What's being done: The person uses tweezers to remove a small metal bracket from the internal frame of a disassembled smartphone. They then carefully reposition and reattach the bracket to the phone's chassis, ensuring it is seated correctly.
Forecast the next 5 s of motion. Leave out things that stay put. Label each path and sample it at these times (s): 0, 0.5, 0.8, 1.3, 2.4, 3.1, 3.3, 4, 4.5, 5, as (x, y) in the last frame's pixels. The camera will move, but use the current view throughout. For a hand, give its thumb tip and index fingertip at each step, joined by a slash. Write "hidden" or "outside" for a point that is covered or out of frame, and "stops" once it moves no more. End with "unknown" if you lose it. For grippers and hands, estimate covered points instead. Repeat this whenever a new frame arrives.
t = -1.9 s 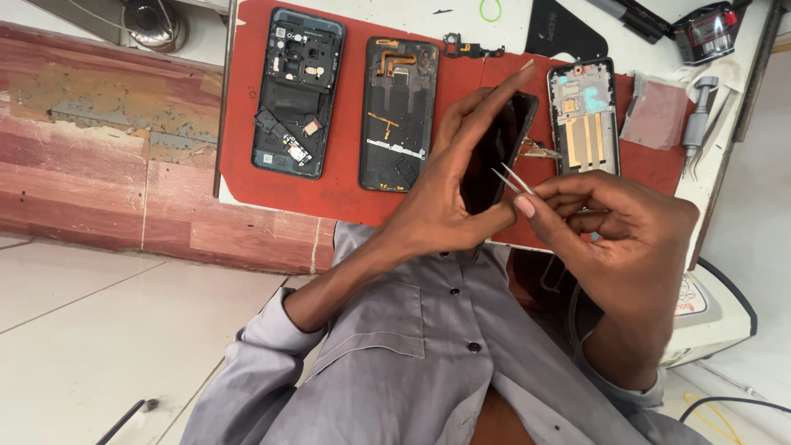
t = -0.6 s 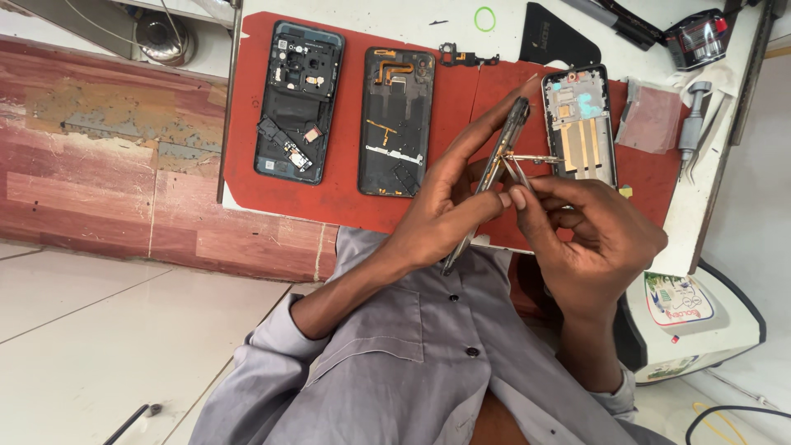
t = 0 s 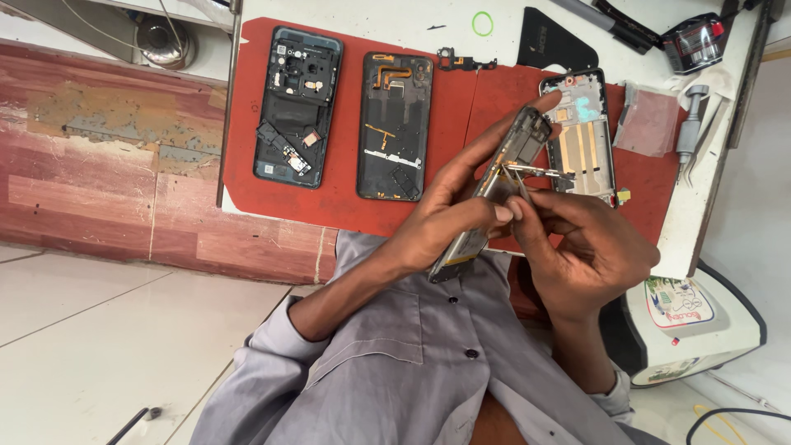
opened smartphone chassis with battery: (492, 192) (490, 195) (489, 194) (488, 196) (491, 180) (497, 184) (499, 183) (497, 183) (497, 185) (484, 177)
straight metal tweezers: (522, 192) (519, 194) (517, 193) (515, 193) (549, 208) (547, 203) (550, 201) (540, 192) (538, 198) (556, 195)
left hand: (501, 214)/(534, 115) (501, 217)/(535, 113) (501, 218)/(530, 113) (492, 222)/(530, 116) (487, 214)/(517, 125) (493, 215)/(529, 129) (495, 211)/(528, 116) (496, 212)/(528, 120) (497, 215)/(525, 129) (496, 200)/(509, 114)
right hand: (520, 197)/(539, 189) (520, 204)/(540, 192) (518, 199)/(537, 189) (514, 200)/(535, 190) (541, 203)/(557, 193) (548, 201)/(562, 200) (537, 195)/(552, 184) (529, 194)/(541, 186) (532, 199)/(541, 194) (554, 193)/(571, 193)

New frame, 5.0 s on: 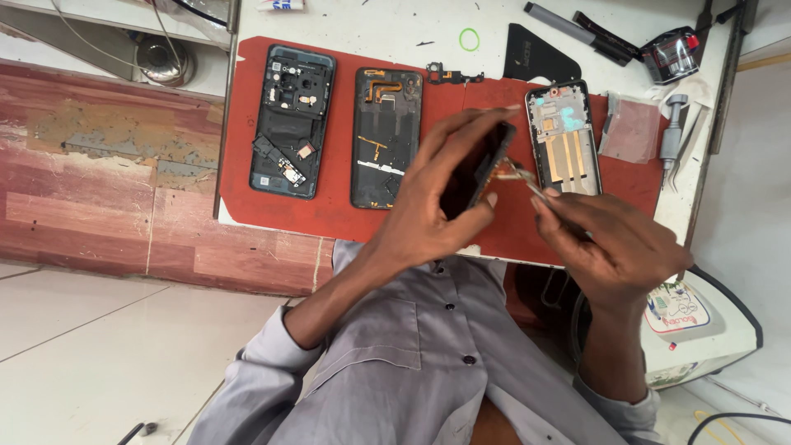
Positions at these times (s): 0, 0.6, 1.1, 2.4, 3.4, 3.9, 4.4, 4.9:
opened smartphone chassis with battery: (473, 182) (475, 185) (473, 186) (474, 186) (470, 196) (468, 183) (488, 173) (500, 163)
straight metal tweezers: (544, 198) (536, 201) (526, 206) (517, 212) (487, 215) (528, 216) (539, 220) (533, 242)
left hand: (486, 204)/(495, 120) (493, 188)/(497, 131) (490, 184)/(496, 130) (490, 185)/(496, 128) (469, 162)/(495, 126) (459, 136)/(485, 104) (469, 114)/(527, 84) (500, 126)/(507, 74)
right hand: (542, 196)/(558, 195) (528, 197)/(546, 188) (520, 205)/(537, 193) (509, 212)/(524, 202) (478, 214)/(495, 205) (471, 226)/(503, 185) (481, 219)/(516, 183) (460, 263)/(519, 201)

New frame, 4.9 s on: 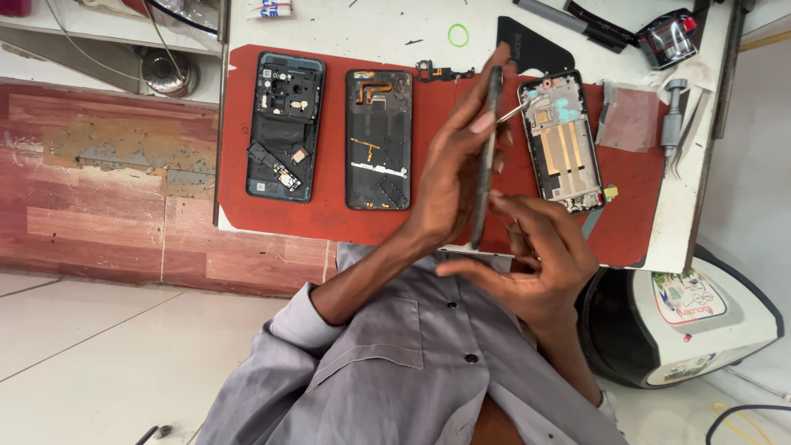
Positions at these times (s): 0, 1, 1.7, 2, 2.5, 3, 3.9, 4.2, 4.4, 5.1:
opened smartphone chassis with battery: (487, 158) (283, 148) (258, 186) (283, 196) (362, 178) (435, 182) (439, 165) (449, 171) (446, 173) (436, 146)
straight metal tweezers: (519, 235) (500, 181) (502, 211) stops
thin gold T-shaped flex bracket: (368, 147) (368, 147) (356, 142) (366, 154) (489, 138) (540, 159) (547, 176) (561, 171) (543, 163) (525, 164)
left hand: (483, 121)/(490, 69) (221, 105)/(236, 54) (207, 138)/(218, 85) (254, 142)/(252, 92) (302, 126)/(353, 85) (440, 128)/(435, 81) (482, 145)/(492, 101) (480, 136)/(512, 128) (462, 133)/(508, 99) (502, 162)/(505, 151)
right hand: (448, 259)/(503, 194) (490, 174)/(497, 147) (365, 149)/(372, 139) (369, 138)/(379, 127) (497, 135)/(493, 134) (543, 169)/(535, 153) (566, 193)/(561, 175) (557, 180)/(590, 159) (540, 174)/(558, 144) (523, 176)/(525, 162)

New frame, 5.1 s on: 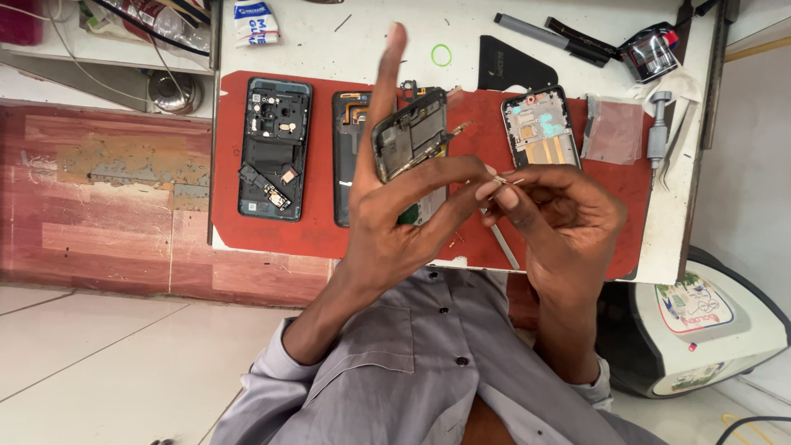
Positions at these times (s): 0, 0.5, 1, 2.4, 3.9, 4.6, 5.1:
opened smartphone chassis with battery: (417, 167) (417, 167) (417, 168) (411, 170) (417, 182) (413, 185) (406, 181)
thin gold T-shaped flex bracket: (504, 182) (509, 166) (500, 171) (503, 173) (485, 158) (485, 161) (474, 151)
thin white backing strip: hidden hidden hidden hidden hidden (491, 165) (479, 153)
left hand: (481, 181)/(483, 170) (483, 183)/(490, 165) (494, 179)/(488, 165) (469, 165)/(466, 149) (474, 160)/(468, 146) (471, 168)/(471, 156) (465, 158)/(461, 145)
right hand: (506, 192)/(508, 178) (512, 174)/(512, 161) (504, 184)/(507, 165) (509, 181)/(507, 165) (492, 175)/(503, 159) (503, 166)/(508, 159) (540, 147)/(549, 140)

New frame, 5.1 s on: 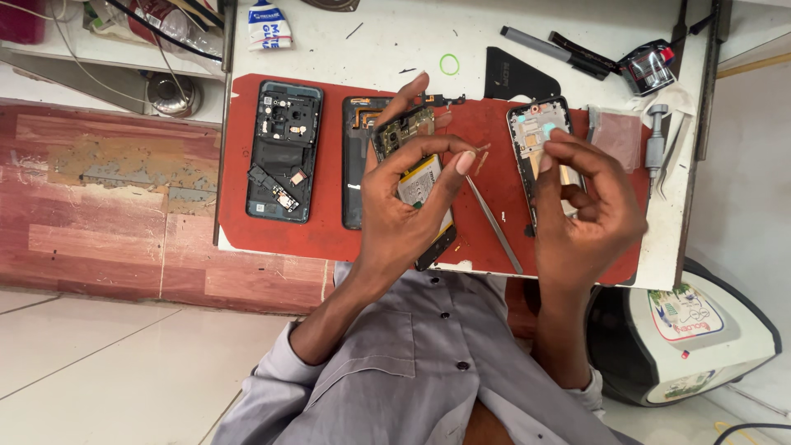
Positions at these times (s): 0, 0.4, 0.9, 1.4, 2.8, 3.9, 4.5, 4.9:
opened smartphone chassis with battery: (415, 183) (415, 184) (424, 188) (428, 184) (454, 191) stops
thin gold T-shaped flex bracket: (482, 156) (483, 158) (495, 159) (516, 161) (460, 170) stops
left hand: (473, 162)/(470, 150) (478, 165)/(471, 157) (472, 187)/(484, 162) (447, 175)/(478, 134) (410, 145)/(461, 121) (422, 148)/(464, 121) (427, 149)/(469, 123) (427, 149)/(468, 126)
right hand: (544, 154)/(553, 148) (485, 177)/(498, 159) (491, 169)/(510, 151) (531, 164)/(529, 161) (481, 174)/(473, 168) (466, 178)/(472, 166) (466, 178)/(474, 168) (471, 184)/(475, 169)

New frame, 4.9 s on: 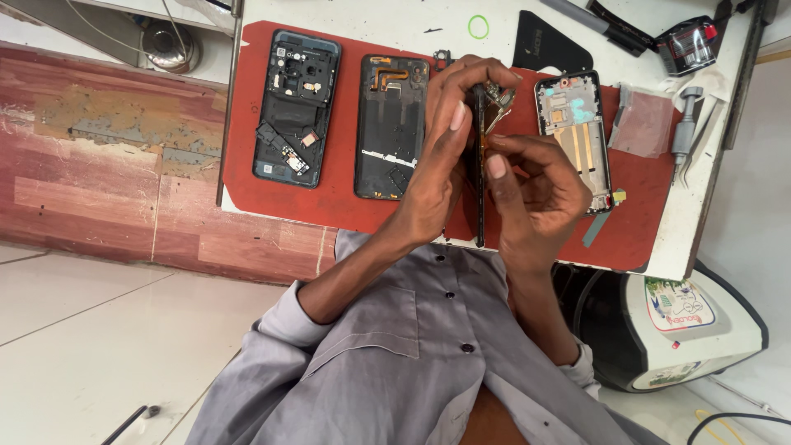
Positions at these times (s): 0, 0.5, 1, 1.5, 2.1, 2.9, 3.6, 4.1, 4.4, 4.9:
opened smartphone chassis with battery: (480, 166) (476, 165) (474, 165) (478, 173) (482, 174) (486, 177) stops
thin gold T-shaped flex bracket: (483, 146) (478, 147) (476, 147) (487, 156) (487, 157) (490, 162) (488, 162) (492, 166) stops
left hand: (457, 114)/(501, 93) (460, 116)/(495, 92) (449, 113)/(491, 94) (467, 132)/(499, 104) (465, 128)/(502, 104) (477, 139)/(508, 104) (471, 137)/(505, 104) (479, 143)/(512, 110) (483, 152)/(520, 125) (475, 141)/(510, 119)
right hand: (496, 157)/(502, 141) (481, 166)/(497, 141) (484, 167)/(496, 139) (489, 176)/(505, 149) (498, 176)/(511, 157) (494, 184)/(507, 158) stops

